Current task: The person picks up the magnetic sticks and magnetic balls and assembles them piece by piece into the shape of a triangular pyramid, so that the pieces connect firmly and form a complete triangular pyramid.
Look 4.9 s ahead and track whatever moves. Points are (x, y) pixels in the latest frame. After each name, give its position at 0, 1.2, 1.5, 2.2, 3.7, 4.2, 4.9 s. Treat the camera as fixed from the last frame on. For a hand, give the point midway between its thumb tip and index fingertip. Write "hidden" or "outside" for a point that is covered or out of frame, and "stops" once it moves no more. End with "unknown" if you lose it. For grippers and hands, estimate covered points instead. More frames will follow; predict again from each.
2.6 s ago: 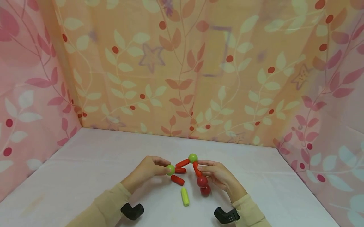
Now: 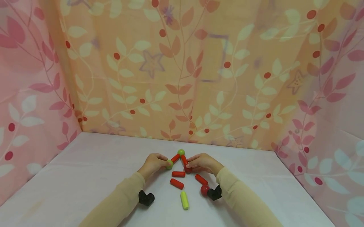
red magnetic stick: (179, 174) (179, 174) (179, 174) (180, 174) (182, 169) (181, 167) (180, 165)
left hand: (168, 164) (167, 164) (173, 172) (176, 175) (166, 162) (167, 164) (168, 165)
right hand: (186, 164) (198, 169) (200, 175) (194, 163) (190, 164) stops

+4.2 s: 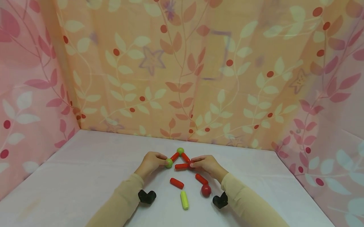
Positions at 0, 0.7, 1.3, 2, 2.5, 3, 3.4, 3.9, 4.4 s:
red magnetic stick: (177, 183) (177, 183) (177, 183) (177, 183) (178, 184) (180, 186) (180, 181) (176, 161) (173, 154)
red magnetic stick: (201, 180) (201, 180) (201, 180) (201, 180) (201, 179) (201, 176) (199, 173) (196, 165) (192, 159)
left hand: (167, 163) (167, 164) (167, 166) (170, 177) (174, 182) (176, 184) (175, 181) (173, 162) (170, 157)
right hand: (189, 163) (188, 164) (190, 167) (200, 178) (201, 179) (200, 175) (199, 171) (196, 164) (194, 159)

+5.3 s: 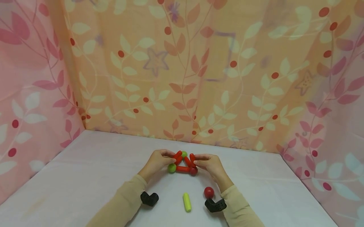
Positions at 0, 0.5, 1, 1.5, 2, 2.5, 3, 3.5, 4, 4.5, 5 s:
red magnetic stick: (177, 156) (177, 157) (177, 159) (178, 160) (179, 160) (178, 161) (179, 161) (178, 161) (179, 161) stops
yellow-green magnetic stick: (187, 202) (187, 202) (187, 202) (187, 202) (187, 202) (187, 202) (187, 202) (187, 202) (190, 202) (185, 187) (174, 159)
left hand: (175, 159) (175, 160) (175, 161) (176, 162) (176, 162) (175, 161) (184, 184) (186, 196) (185, 199) (180, 182) (170, 156)
right hand: (194, 160) (193, 160) (193, 160) (191, 162) (191, 162) (191, 162) (192, 167) (193, 170) (194, 169) stops

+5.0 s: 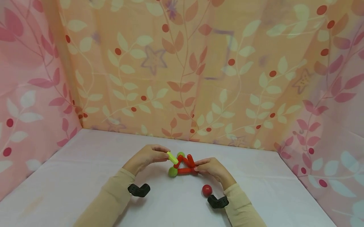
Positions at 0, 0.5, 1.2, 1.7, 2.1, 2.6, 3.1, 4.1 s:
magnetic frame of red sticks with green and red balls: (183, 166) (182, 167) (182, 171) (182, 174) stops
red magnetic stick: (184, 171) (184, 173) (185, 176) (187, 178) (187, 178) (188, 174) (187, 176) hidden
red magnetic stick: (178, 163) (177, 165) (176, 170) (178, 174) (178, 174) (183, 173) (184, 174) (185, 169)
red magnetic stick: (191, 161) (190, 162) (190, 164) (190, 165) (189, 165) (187, 162) (186, 161) (183, 159)
yellow-green magnetic stick: (172, 158) (173, 151) (175, 153) (176, 157) (176, 158) (174, 160) (174, 163) (175, 165)
left hand: (169, 154) (170, 149) (175, 151) (176, 154) (178, 156) (176, 161) (174, 164) (174, 168)
right hand: (194, 168) (193, 170) (193, 170) (192, 170) (193, 169) (194, 167) (186, 171) (185, 171)

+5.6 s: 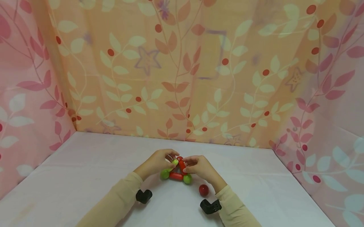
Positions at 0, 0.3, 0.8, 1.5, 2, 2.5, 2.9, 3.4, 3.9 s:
red magnetic ball: (204, 190) (204, 190) (204, 190) (204, 190) (204, 190) (202, 190) (192, 166) (181, 157) (179, 158)
left hand: (177, 163) (177, 164) (176, 164) (171, 167) (165, 174) stops
right hand: (182, 167) (182, 167) (182, 168) (187, 167) (201, 184) (200, 187) (192, 164) (181, 155) (178, 156)

